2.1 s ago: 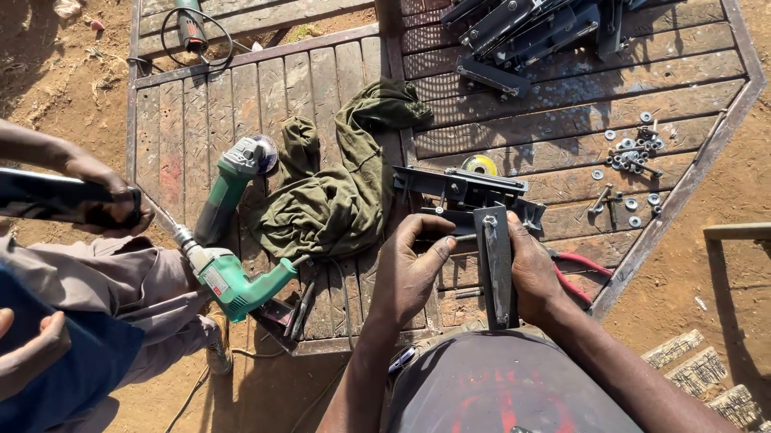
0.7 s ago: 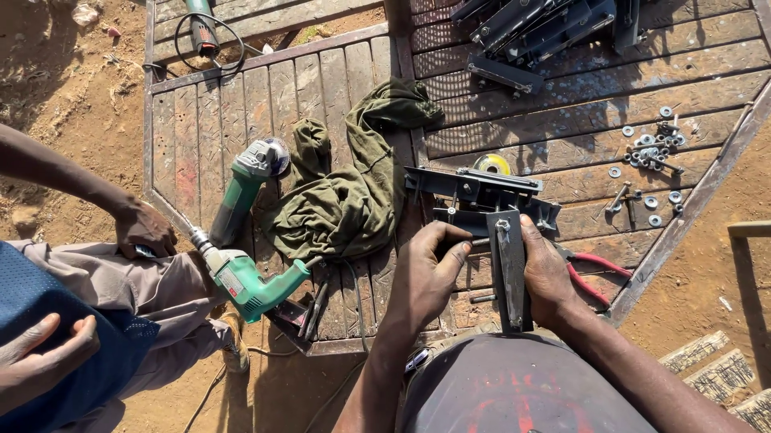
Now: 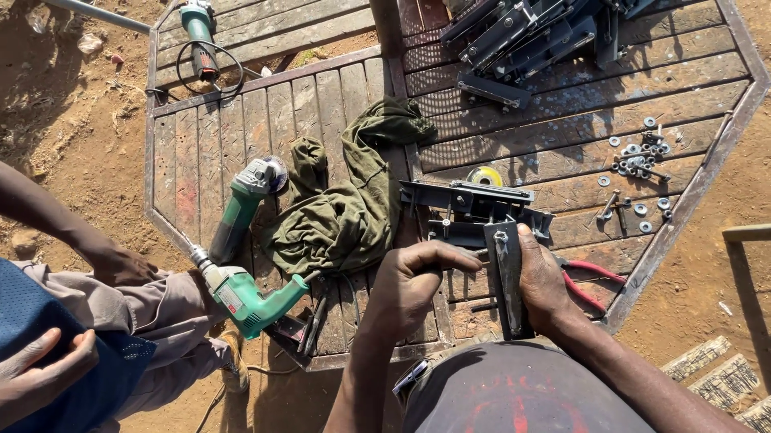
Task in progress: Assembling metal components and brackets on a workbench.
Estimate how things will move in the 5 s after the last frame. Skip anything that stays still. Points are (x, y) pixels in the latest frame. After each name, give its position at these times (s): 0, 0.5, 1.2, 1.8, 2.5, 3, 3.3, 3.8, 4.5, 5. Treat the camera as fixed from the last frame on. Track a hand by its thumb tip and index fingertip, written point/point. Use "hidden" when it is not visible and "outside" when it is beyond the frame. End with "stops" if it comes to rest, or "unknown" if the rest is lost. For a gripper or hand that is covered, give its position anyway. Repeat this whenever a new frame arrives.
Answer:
dark metal bracket with bolts: (507, 279) (515, 273) (518, 266) (527, 269) stops
small steel nut: hidden hidden (462, 276) (476, 286) (476, 280) (476, 281) (479, 282) hidden hidden hidden
left hand: (436, 272)/(476, 259) (432, 261)/(442, 238) (465, 284)/(460, 271) (482, 289)/(477, 279) (482, 284)/(476, 275) (486, 288)/(480, 273) (483, 285)/(481, 273) (481, 293)/(482, 270) (484, 280)/(484, 271) (479, 289)/(486, 285)
right hand: (521, 224)/(507, 256) (528, 219)/(514, 255) (539, 215)/(515, 240) (562, 213)/(526, 247) (565, 210)/(527, 242) (565, 210)/(527, 239) (566, 211)/(528, 239) (570, 212)/(531, 241) (569, 214)/(529, 246) (567, 217)/(529, 249)

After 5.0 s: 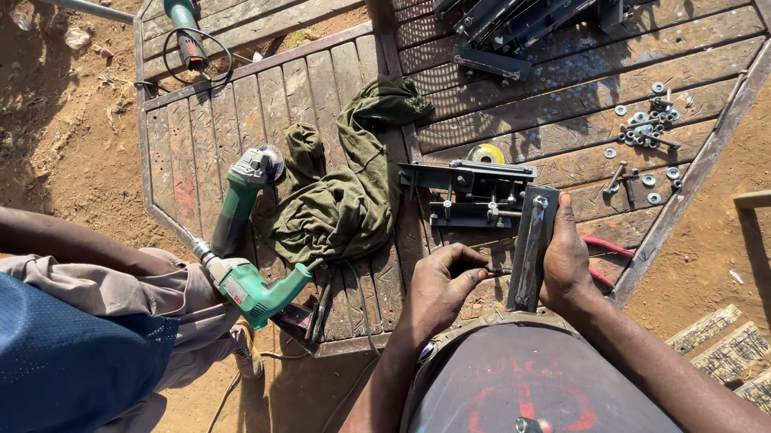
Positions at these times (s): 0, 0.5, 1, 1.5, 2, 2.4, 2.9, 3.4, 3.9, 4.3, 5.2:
dark metal bracket with bolts: (532, 249) (537, 249) (532, 247) (539, 244) (540, 252) (541, 246) (543, 251) (545, 254) (542, 255) (547, 260) (550, 297)
left hand: (479, 272)/(486, 267) (474, 277)/(488, 271) (480, 261)/(481, 255) (481, 272)/(482, 259) (492, 274)/(497, 263) (492, 279)/(492, 257) (492, 275)/(496, 262) (492, 280)/(497, 263) (499, 282)/(493, 256) (499, 292)/(504, 268) (509, 322)/(519, 319)
right hand: (568, 194)/(530, 229) (577, 197)/(529, 221) (570, 192)/(536, 232) (579, 191)/(540, 227) (574, 195)/(540, 232) (579, 194)/(543, 231) (579, 196)/(546, 234) (577, 198)/(546, 236) (580, 198)/(547, 237) (581, 201)/(546, 242) (599, 248)/(551, 270)

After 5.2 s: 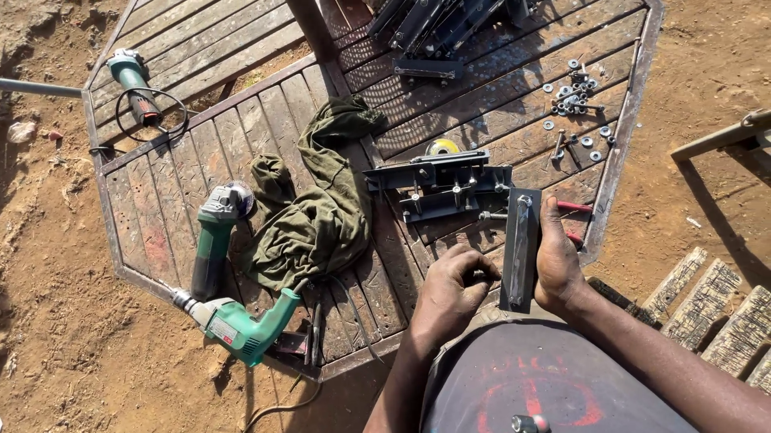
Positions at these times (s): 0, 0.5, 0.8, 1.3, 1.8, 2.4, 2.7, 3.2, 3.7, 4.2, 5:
dark metal bracket with bolts: (520, 250) (546, 229) (613, 208) (668, 216) (673, 193) (651, 187) (601, 207) (510, 265) (492, 273) (504, 262) (501, 256)
small steel nut: hidden hidden hidden hidden hidden (609, 157) (591, 160) (478, 225) (473, 223) (468, 220) (467, 217)
left hand: (489, 279)/(496, 273) (555, 247)/(575, 232) (593, 159)/(595, 153) (564, 146)/(570, 139) (599, 145)/(614, 138) (615, 157)/(609, 153) (598, 160)/(586, 156) (480, 221)/(477, 227) (457, 240)/(458, 234) (465, 223)/(467, 212) (467, 215)/(469, 220)
right hand: (550, 194)/(516, 226) (551, 178)/(526, 203) (629, 161)/(599, 178) (696, 181)/(653, 189) (703, 160)/(661, 167) (660, 154)/(633, 164) (600, 173)/(583, 177) (501, 231)/(488, 237) (479, 237)/(469, 248) (493, 226)/(478, 234) (492, 223)/(477, 229)

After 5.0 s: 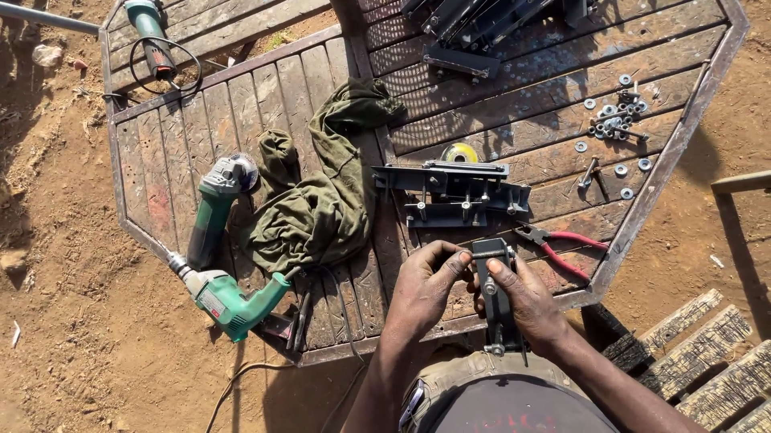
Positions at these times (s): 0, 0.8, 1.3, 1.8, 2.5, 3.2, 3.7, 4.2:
dark metal bracket with bolts: (498, 297) (502, 316) (493, 324) (489, 329) (474, 323) (474, 316) (485, 319) (500, 323)
left hand: (468, 256)/(470, 258) (475, 282)/(479, 281) (469, 290)/(470, 289) (464, 278)/(459, 287) (451, 270)/(443, 280) (456, 279)/(448, 272) (460, 277)/(461, 277) (479, 283)/(476, 273)
right hand: (495, 262)/(479, 260) (495, 280)/(481, 275) (486, 288)/(473, 284) (481, 292)/(469, 288) (466, 284)/(452, 280) (465, 275)/(455, 278) (478, 281)/(466, 286) (493, 279)/(479, 280)

